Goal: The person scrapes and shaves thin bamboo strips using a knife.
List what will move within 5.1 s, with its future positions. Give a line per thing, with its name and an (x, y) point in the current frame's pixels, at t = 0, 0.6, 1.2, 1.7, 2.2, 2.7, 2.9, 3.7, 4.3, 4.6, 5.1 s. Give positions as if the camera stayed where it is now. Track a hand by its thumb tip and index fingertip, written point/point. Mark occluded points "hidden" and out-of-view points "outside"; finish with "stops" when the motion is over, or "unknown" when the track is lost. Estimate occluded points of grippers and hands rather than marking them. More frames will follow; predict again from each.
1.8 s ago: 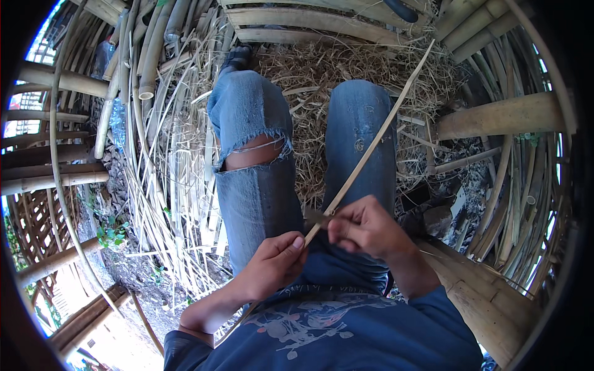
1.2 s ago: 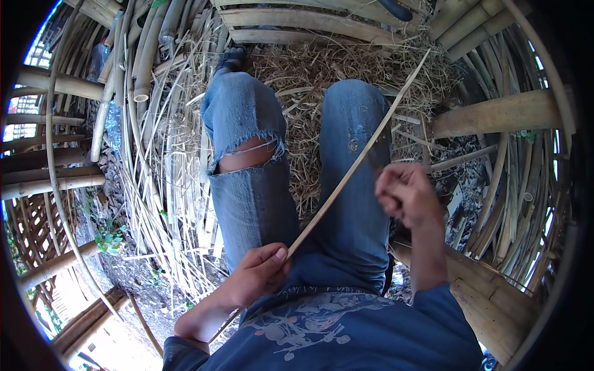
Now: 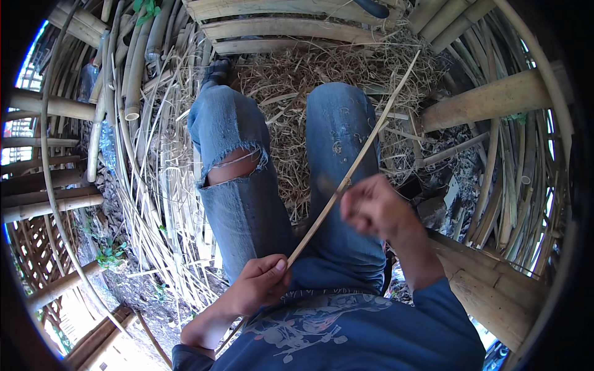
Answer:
thin bamboo strip: (334, 198) (341, 190) (335, 190) (339, 192) (351, 190) (314, 171) (314, 173) (333, 186) (361, 197) (321, 177) (329, 182)
small knife with green handle: (339, 197) (340, 205) (379, 149) (369, 162) (426, 133) (385, 181) (351, 175) (366, 155) (424, 111) (412, 138) (347, 174)
left hand: (283, 260)/(285, 281) (280, 260)/(282, 283) (278, 264)/(279, 285) (275, 268)/(276, 290) (275, 266)/(275, 288) (273, 250)/(278, 260) (277, 249)/(281, 256) (287, 268)/(286, 273) (281, 279)/(281, 285) (274, 265)/(276, 271) (278, 257)/(278, 254)
right hand: (344, 198)/(350, 215) (348, 196)/(356, 215) (382, 163)/(382, 170) (379, 155)/(385, 173) (414, 119)/(417, 134) (385, 152)/(375, 168) (342, 176)/(349, 182) (352, 157)/(366, 166) (421, 98)/(418, 112) (410, 127)/(400, 135) (341, 176)/(357, 180)

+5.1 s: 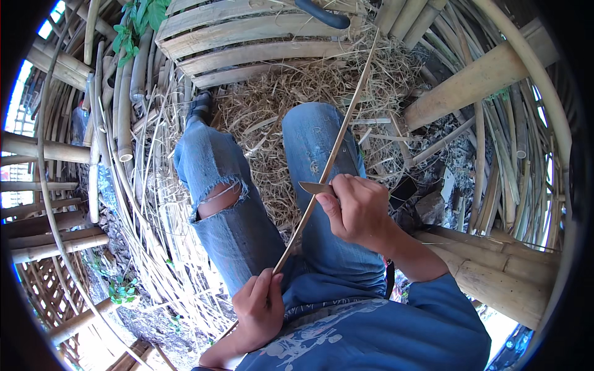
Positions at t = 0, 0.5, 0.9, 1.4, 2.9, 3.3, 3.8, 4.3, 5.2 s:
thin bamboo strip: (314, 199) (309, 195) (310, 195) (314, 193) (304, 196) (298, 191) (301, 191) (295, 190) (285, 186)
small knife with green handle: (328, 190) (336, 161) (328, 182) (340, 157) (333, 168) (326, 173) (332, 163) (371, 140) (353, 165)
left hand: (275, 277)/(275, 274) (268, 275)/(266, 270) (266, 274)/(266, 271) (271, 276)/(270, 273) (267, 278)/(265, 274) (267, 275)/(265, 273) (268, 274)/(266, 272) (265, 275)/(266, 276) (261, 270)/(264, 274)
right hand: (321, 194)/(339, 194) (332, 171)/(348, 178) (328, 177)/(346, 183) (338, 159)/(355, 165) (331, 176)/(343, 182) (326, 172)/(339, 180) (331, 165)/(344, 171) (369, 141)/(369, 154) (357, 168)/(352, 166)

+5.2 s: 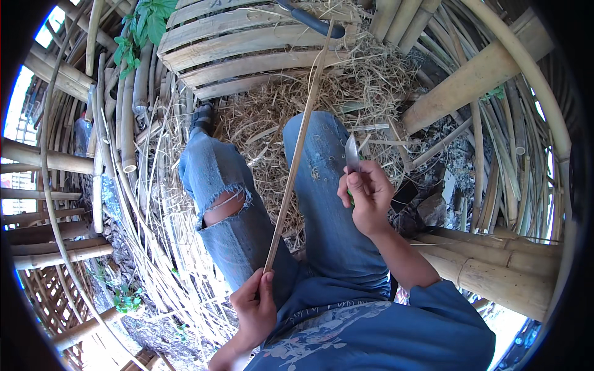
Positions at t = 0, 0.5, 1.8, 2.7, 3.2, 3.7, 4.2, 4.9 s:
thin bamboo strip: (288, 193) (307, 206) (308, 204) (286, 194) (303, 195) (312, 183) (310, 188) (312, 188)
small knife with green handle: (354, 170) (319, 189) (351, 152) (363, 164) (338, 229) (340, 205) (307, 236) (316, 221)
left hand: (267, 275)/(270, 280) (269, 284)/(271, 284) (257, 287)/(259, 288) (264, 262)/(273, 263) (282, 243)/(295, 248) (283, 249)/(301, 264) (282, 250)/(293, 280) (283, 250)/(293, 282)
right hand: (357, 173)/(352, 171) (321, 190)/(327, 207) (360, 141)/(362, 154) (365, 159)/(359, 168) (318, 227)/(313, 229) (327, 196)/(323, 203) (303, 242)/(324, 232) (314, 220)/(335, 211)

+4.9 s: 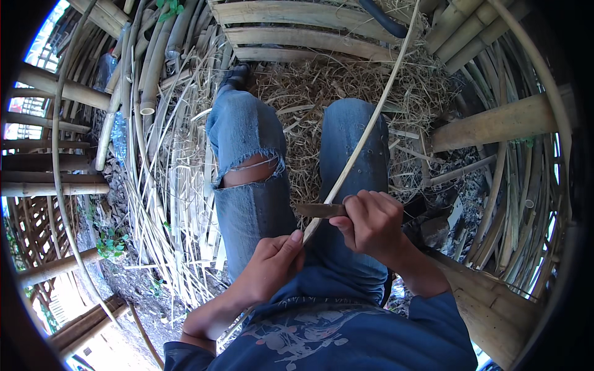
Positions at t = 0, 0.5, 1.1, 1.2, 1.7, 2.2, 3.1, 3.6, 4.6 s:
thin bamboo strip: (343, 176) (348, 187) (338, 189) (336, 194) (335, 191) (334, 194) (338, 190) (342, 193) (359, 190)
small knife with green handle: (339, 211) (327, 234) (351, 197) (375, 176) (332, 226) (355, 195) (343, 205) (356, 187) (449, 105)
left hand: (297, 232)/(298, 267) (299, 245)/(300, 276) (294, 248)/(293, 280) (291, 251)/(291, 282) (292, 249)/(291, 283) (289, 252)/(290, 286) (285, 258)/(284, 289) (284, 262)/(283, 293) (280, 273)/(276, 300)
right hand: (339, 209)/(359, 205) (325, 239)/(342, 236) (347, 207)/(362, 210) (362, 191)/(374, 198) (327, 234)/(346, 230) (347, 205)/(364, 209) (345, 205)/(361, 204) (360, 185)/(374, 187) (447, 101)/(442, 111)

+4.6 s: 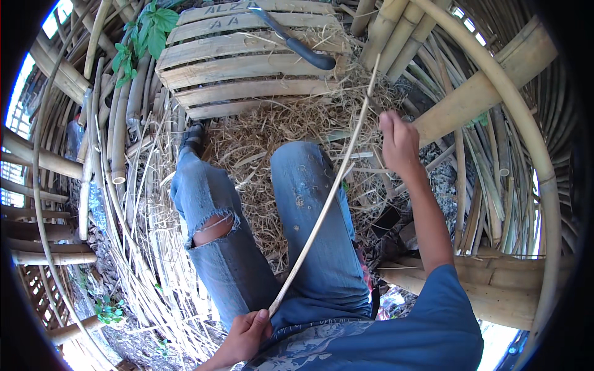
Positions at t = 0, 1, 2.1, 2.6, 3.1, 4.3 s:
thin bamboo strip: (319, 221) (121, 185) (133, 187) (142, 213) (169, 253) (289, 92)
small knife with green handle: (386, 119) (345, 207) (398, 131) (413, 160) (436, 198) (341, 60)
left hand: (265, 310)/(268, 334) (160, 286)/(185, 313) (168, 292)/(193, 315) (174, 300)/(199, 323) (190, 313)/(221, 331) (269, 127)/(293, 139)
right hand: (382, 116)/(382, 125) (344, 206)/(338, 207) (389, 125)/(372, 120) (402, 153)/(390, 147) (464, 172)/(423, 179) (336, 53)/(321, 67)

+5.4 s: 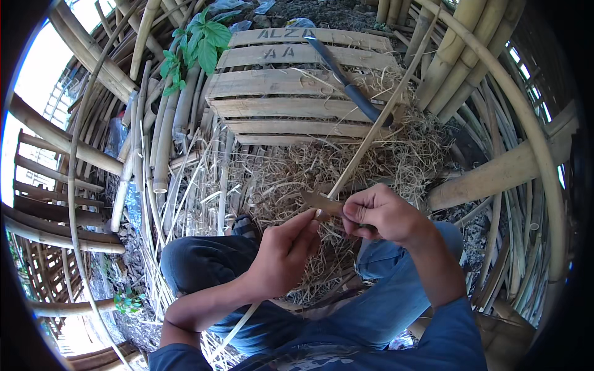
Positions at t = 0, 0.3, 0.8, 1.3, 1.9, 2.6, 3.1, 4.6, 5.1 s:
thin bamboo strip: (340, 184) (339, 184) (336, 189) (334, 194) (334, 189) (321, 191) (320, 199) (318, 205) (304, 199)
small knife with green handle: (342, 210) (343, 209) (337, 218) (337, 209) (380, 158) (323, 221) (342, 190) (442, 117) (317, 218)
left hand: (316, 226)/(324, 224) (316, 225)/(326, 219) (305, 234)/(319, 235) (301, 241)/(311, 245) (299, 237)/(310, 242) (293, 241)/(300, 239) (294, 247)/(298, 240) (277, 261)/(285, 259) (280, 248)/(292, 249)
right hand: (343, 210)/(348, 230) (345, 207)/(351, 227) (340, 214)/(350, 239) (338, 204)/(349, 231) (381, 159)/(382, 186) (322, 225)/(335, 230) (338, 195)/(351, 210) (438, 118)/(431, 138) (314, 221)/(327, 221)

